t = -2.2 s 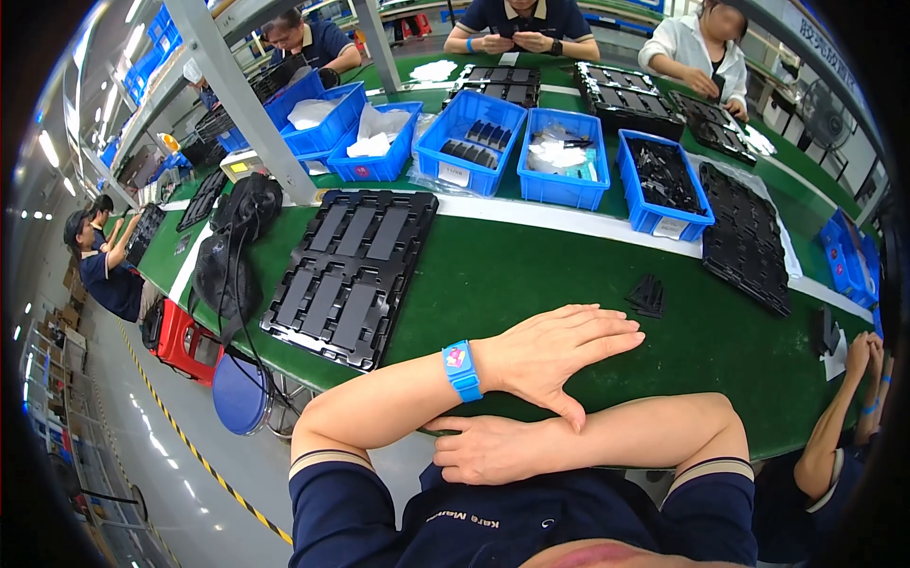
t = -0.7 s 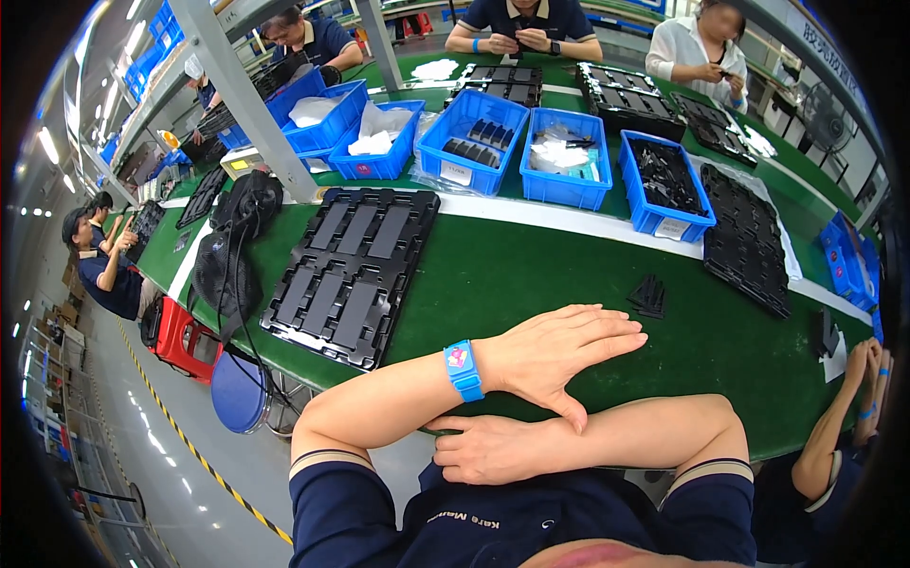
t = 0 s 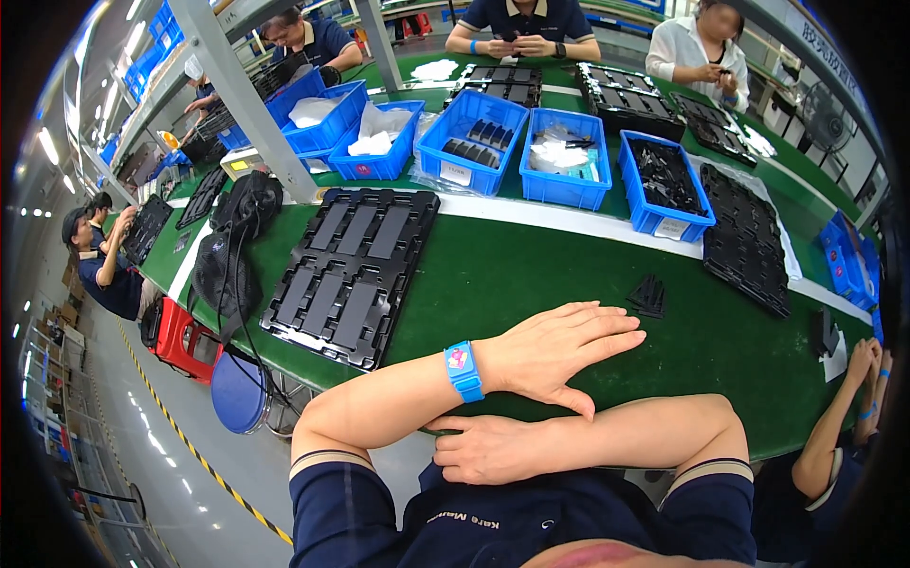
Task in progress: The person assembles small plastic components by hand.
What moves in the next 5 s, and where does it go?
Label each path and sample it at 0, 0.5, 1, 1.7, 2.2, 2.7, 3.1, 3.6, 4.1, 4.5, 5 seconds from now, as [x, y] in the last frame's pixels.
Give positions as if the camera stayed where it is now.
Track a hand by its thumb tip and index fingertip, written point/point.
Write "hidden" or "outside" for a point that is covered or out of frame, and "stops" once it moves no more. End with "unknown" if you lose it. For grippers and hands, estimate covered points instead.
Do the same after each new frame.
right hand: [462, 475]/[465, 468] [463, 476]/[465, 469] [463, 475]/[465, 468] [464, 476]/[466, 469] [461, 476]/[464, 470] [455, 474]/[461, 467] [439, 472]/[430, 461] [425, 473]/[422, 460] stops

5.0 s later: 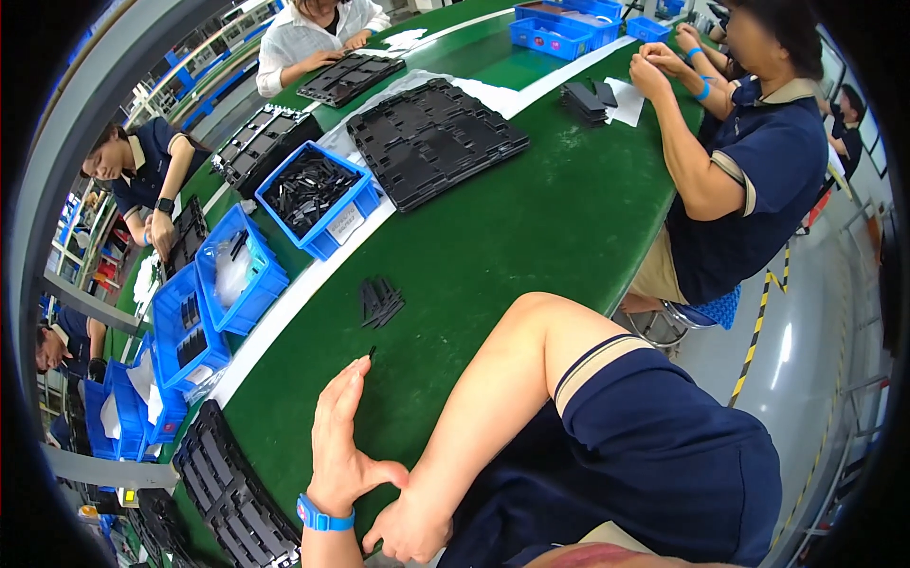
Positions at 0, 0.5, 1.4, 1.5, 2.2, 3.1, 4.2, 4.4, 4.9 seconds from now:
black molded plastic tray: [434, 139] [434, 139] [432, 129] [440, 122] [316, 191] [245, 507] [233, 493] stops
stack of dark gray panels: [583, 104] [583, 104] [583, 104] [583, 104] [583, 104] [583, 104] [583, 104] [579, 110] [571, 121]
left hand: [426, 480]/[359, 368] [392, 464]/[346, 356] [381, 391]/[334, 329] [382, 393]/[334, 330] [342, 404]/[281, 332] [230, 558]/[210, 549] [218, 543]/[208, 534] [209, 534]/[199, 525] [358, 433]/[356, 403]
right hand: [437, 552]/[422, 552] [446, 543]/[429, 545] [494, 163]/[480, 144] [494, 157]/[480, 140] [431, 216]/[404, 214] [429, 175]/[404, 156] [467, 137]/[464, 116] [552, 88]/[558, 75] [573, 111]/[568, 107]

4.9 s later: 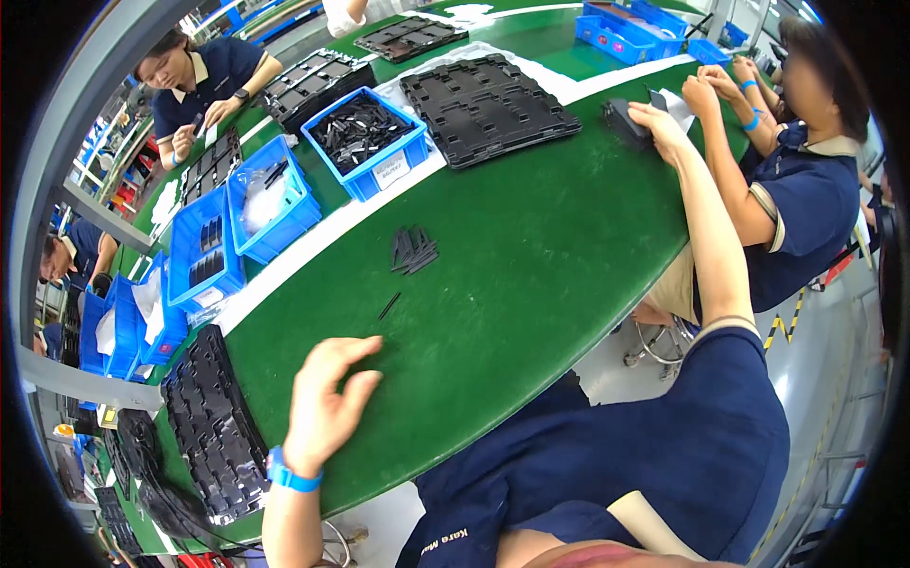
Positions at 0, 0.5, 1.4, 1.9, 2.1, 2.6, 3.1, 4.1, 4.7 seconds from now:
stack of dark gray panels: [627, 122] [468, 336] [420, 388] stops
dark gray rectangular panel: hidden [474, 337] [316, 317] [329, 323] [331, 322] [337, 322] [341, 323] [298, 324] [276, 362]
thin black plastic strip: [388, 305] [388, 305] [361, 294] [346, 287] [351, 287] [346, 282] [344, 289] hidden hidden
left hand: [368, 375]/[373, 344] [445, 395]/[444, 363] [325, 331]/[277, 277] [356, 341]/[309, 290] [354, 341]/[315, 290] [351, 346]/[323, 290] [357, 348]/[331, 293] [315, 345]/[283, 301] [429, 403]/[390, 339]
right hand: [631, 113]/[626, 108] [513, 355]/[489, 281] [362, 291]/[360, 284] [357, 288]/[353, 280] [357, 294]/[348, 279] [356, 286]/[350, 280] [356, 296]/[354, 292] [392, 247]/[405, 226] [413, 263]/[418, 250]

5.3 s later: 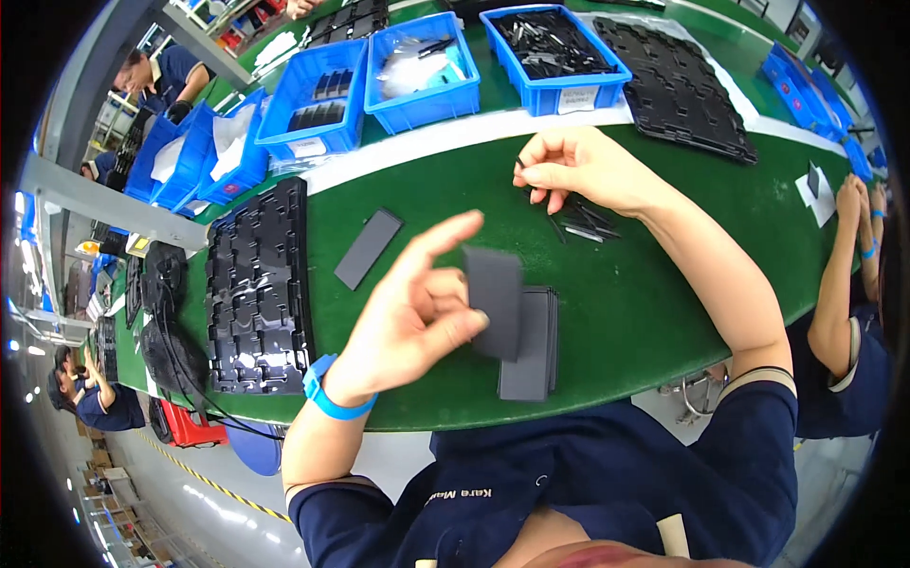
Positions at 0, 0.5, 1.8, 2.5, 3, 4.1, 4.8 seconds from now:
dark gray rectangular panel: [493, 302] [445, 242] [468, 248] [381, 234] [372, 251] stops
dark gray rectangular panel: [526, 346] [526, 346] [526, 346] [526, 346] [530, 351] [452, 258] [466, 261]
thin black plastic strip: [520, 168] [510, 185] [481, 209] hidden hidden hidden hidden
thin black plastic strip: hidden hidden hidden hidden hidden [506, 187] [484, 224]
left hand: [480, 320]/[471, 218] [431, 248]/[425, 193] [477, 276]/[464, 201] [392, 254]/[380, 208] [531, 366]/[532, 287] [485, 290]/[456, 210] [472, 280]/[468, 211]
right hand: [524, 175]/[521, 174] [519, 194]/[499, 186] [486, 219]/[478, 212] [566, 231]/[582, 196] [534, 205]/[547, 196] [513, 197]/[507, 192] [487, 233]/[486, 225]

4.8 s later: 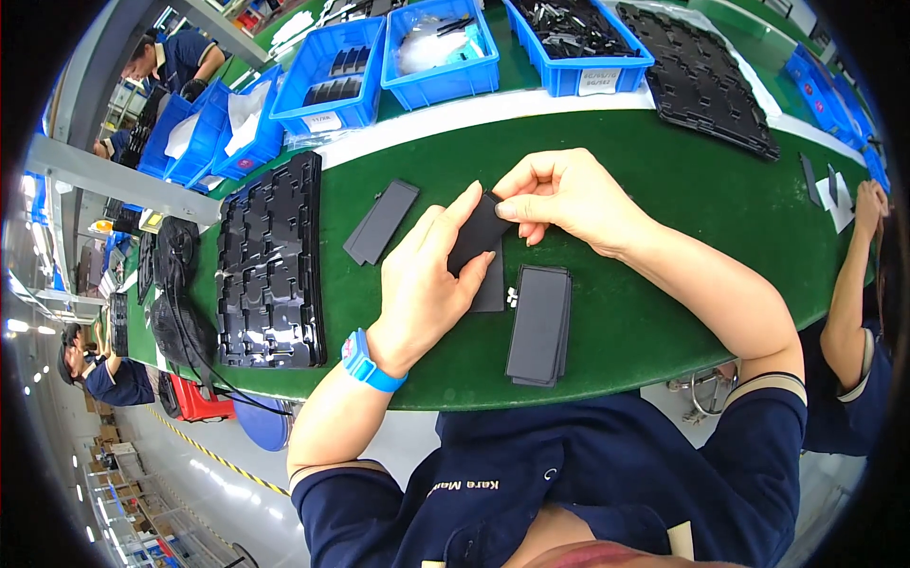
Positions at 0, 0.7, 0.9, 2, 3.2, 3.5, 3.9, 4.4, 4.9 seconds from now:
dark gray rectangular panel: [476, 236] [449, 224] [443, 223] [372, 219] [369, 228] stops
dark gray rectangular panel: [488, 277] [488, 277] [488, 277] [488, 277] [461, 245] [449, 235] [448, 220] [468, 228] [474, 229]
thin black plastic strip: hidden hidden hidden hidden hidden [517, 168] [516, 157] [490, 193] [490, 192]
left hand: [482, 256]/[480, 184] [472, 251]/[448, 170] [467, 246]/[448, 168] [384, 230]/[359, 189] [466, 274]/[457, 201] [453, 264]/[445, 185] [456, 251]/[430, 175] [476, 248]/[460, 184] [482, 251]/[469, 185]
right hand: [499, 208]/[498, 200] [532, 151]/[524, 154] [567, 170]/[571, 164] [570, 220]/[568, 205] [522, 169]/[510, 162] [521, 180]/[513, 170] [527, 178]/[511, 155] [501, 193]/[490, 182] [493, 204]/[487, 195]

